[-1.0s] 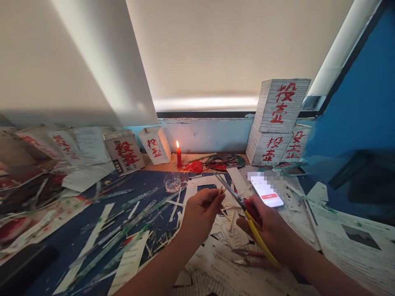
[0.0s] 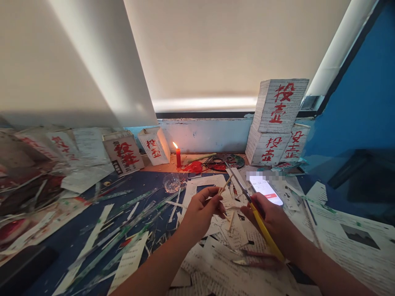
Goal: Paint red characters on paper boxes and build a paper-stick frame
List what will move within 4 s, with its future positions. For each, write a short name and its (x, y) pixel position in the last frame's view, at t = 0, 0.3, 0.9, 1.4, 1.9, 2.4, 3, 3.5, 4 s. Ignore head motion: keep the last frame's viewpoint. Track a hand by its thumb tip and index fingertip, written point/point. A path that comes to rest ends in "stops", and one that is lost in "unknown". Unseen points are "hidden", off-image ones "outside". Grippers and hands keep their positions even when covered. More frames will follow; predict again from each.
scissors with yellow and red handles: (252, 208) (246, 216) (245, 215) (246, 216) (246, 217) stops
thin rolled paper stick: (222, 190) (218, 197) (218, 197) (219, 196) (219, 196) (219, 196) (219, 196) (220, 198) (221, 200)
left hand: (224, 195)/(224, 192) (220, 189)/(220, 193) (222, 191)/(223, 194) (224, 194)/(225, 195) (224, 192)/(224, 194) (225, 194)/(225, 196) (224, 194)/(228, 196) (227, 195)/(231, 198) (228, 196)/(233, 203)
right hand: (240, 208)/(251, 213) (236, 218)/(248, 221) (235, 218)/(245, 219) (236, 217)/(248, 220) (236, 220)/(247, 223) (236, 221)/(248, 226) (235, 219)/(246, 225) (233, 220)/(246, 225) (234, 223)/(245, 226)

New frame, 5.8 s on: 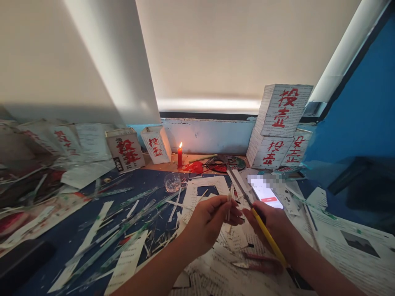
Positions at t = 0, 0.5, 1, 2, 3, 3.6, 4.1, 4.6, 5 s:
scissors with yellow and red handles: (255, 213) (254, 213) (260, 210) (266, 205) (259, 214) (259, 209) (260, 209) (258, 209) (247, 220)
thin rolled paper stick: (230, 202) (231, 205) (236, 206) (237, 205) (238, 225) (237, 218) (238, 218) (227, 199) (222, 193)
left hand: (234, 202)/(239, 210) (233, 198)/(232, 202) (237, 206)/(237, 210) (237, 204)/(237, 204) (241, 230)/(242, 244) (244, 227)/(245, 241) (246, 228)/(246, 241) (235, 203)/(236, 212) (230, 197)/(235, 205)
right hand: (245, 210)/(256, 222) (234, 217)/(238, 216) (237, 213)/(245, 216) (243, 208)/(249, 213) (241, 222)/(246, 219) (240, 216)/(245, 211) (241, 215)/(245, 212) (244, 213)/(246, 216) (235, 226)/(243, 228)

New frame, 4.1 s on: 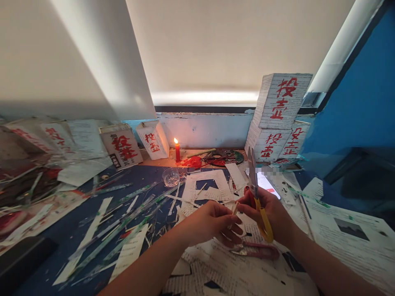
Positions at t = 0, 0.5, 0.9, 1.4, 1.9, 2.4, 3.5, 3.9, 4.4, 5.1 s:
scissors with yellow and red handles: (257, 201) (255, 201) (244, 211) (243, 211) (240, 211) (242, 215) (244, 213) stops
thin rolled paper stick: (235, 210) (224, 191) (220, 186) (220, 186) (220, 188) (221, 189) (221, 186) stops
left hand: (243, 219)/(244, 231) (232, 195)/(234, 204) (227, 189)/(232, 197) (228, 190)/(233, 198) (228, 191)/(232, 200) (228, 192)/(233, 203) (228, 190)/(231, 198) (227, 189)/(231, 196) (226, 189)/(229, 198) (226, 189)/(229, 200)
right hand: (239, 207)/(243, 203) (241, 204)/(243, 207) (233, 217)/(241, 219) (233, 214)/(243, 217) (233, 213)/(241, 217) (232, 215)/(239, 221) (234, 215)/(237, 221) (234, 215)/(237, 223) (234, 213)/(237, 221) (236, 214)/(237, 218)

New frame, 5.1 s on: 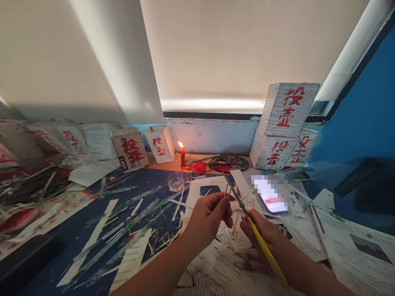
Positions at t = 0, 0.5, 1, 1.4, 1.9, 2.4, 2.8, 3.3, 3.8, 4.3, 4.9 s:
scissors with yellow and red handles: (251, 221) (254, 224) (253, 223) (257, 220) (261, 212) (279, 205) (281, 202) (268, 203) (269, 205) (267, 206) (264, 212)
thin rolled paper stick: (228, 192) (230, 193) (232, 196) (231, 193) (235, 198) (246, 215) (245, 212) (246, 224) (246, 227) (246, 229) (242, 221)
left hand: (233, 197)/(236, 209) (235, 199)/(237, 212) (236, 202)/(239, 216) (236, 199)/(240, 208) (238, 202)/(244, 209) (248, 221)/(250, 236) (247, 220)/(245, 229) (253, 220)/(255, 230) (257, 228)/(258, 231) (259, 235)/(259, 239) (256, 228)/(257, 236)
right hand: (243, 224)/(243, 228) (241, 222)/(247, 234) (244, 224)/(245, 233) (244, 220)/(247, 233) (247, 211)/(251, 221) (252, 210)/(256, 207) (255, 206)/(265, 207) (248, 209)/(256, 208) (248, 210)/(256, 210) (247, 213)/(254, 210) (245, 215)/(251, 212)

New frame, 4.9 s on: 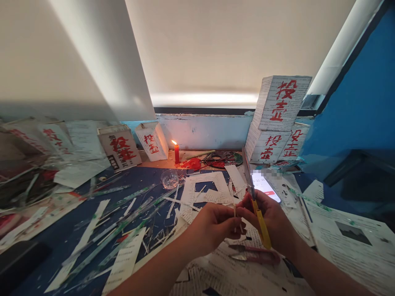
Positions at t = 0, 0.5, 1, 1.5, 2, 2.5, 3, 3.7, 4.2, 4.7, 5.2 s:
scissors with yellow and red handles: (256, 206) (254, 202) (249, 209) (247, 213) (247, 212) (247, 212) (247, 212) (248, 211) (249, 211) (248, 211) (249, 216)
thin rolled paper stick: (235, 215) (232, 201) (219, 190) stops
left hand: (248, 221)/(250, 229) (240, 208)/(243, 219) (227, 193)/(229, 196) (227, 193)/(229, 202) (228, 195)/(229, 204) (226, 194)/(229, 200) (225, 193)/(229, 199) (225, 194)/(229, 199) (226, 194)/(226, 207) (226, 193)/(227, 206) (227, 193)/(228, 205)
right hand: (238, 210)/(244, 206) (242, 206)/(244, 206) (240, 213)/(244, 221) (238, 217)/(244, 225) (237, 215)/(242, 222) (237, 217)/(244, 224) (237, 215)/(241, 222) (238, 215)/(243, 222) (239, 215)/(244, 221) (238, 215)/(243, 223) (238, 214)/(246, 226)

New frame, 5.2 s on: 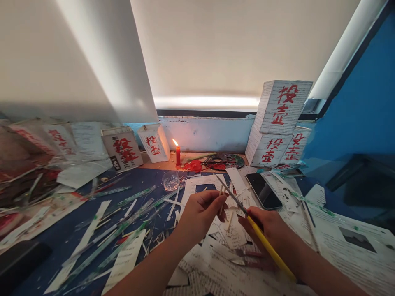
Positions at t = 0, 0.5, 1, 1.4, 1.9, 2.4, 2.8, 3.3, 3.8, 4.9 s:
scissors with yellow and red handles: (250, 220) (250, 222) (249, 223) (248, 222) (249, 225) (249, 226) (249, 220) (247, 221) (241, 231) (261, 244)
thin rolled paper stick: (222, 193) (227, 196) (226, 195) (228, 198) (228, 197) (229, 198) (229, 198) (224, 200) (229, 207) hidden
left hand: (228, 197)/(229, 208) (231, 202)/(231, 221) (231, 201)/(232, 217) (231, 204)/(233, 219) (233, 203)/(237, 219) (234, 206)/(238, 219) (235, 204)/(239, 219) (229, 197)/(233, 197) (233, 200)/(230, 204) (262, 236)/(262, 227)
right hand: (239, 217)/(247, 230) (240, 222)/(245, 231) (242, 222)/(246, 229) (235, 223)/(239, 223) (241, 224)/(243, 228) (234, 222)/(238, 224) (240, 220)/(242, 228) (240, 221)/(252, 229) (251, 240)/(250, 240) (248, 183)/(248, 181)

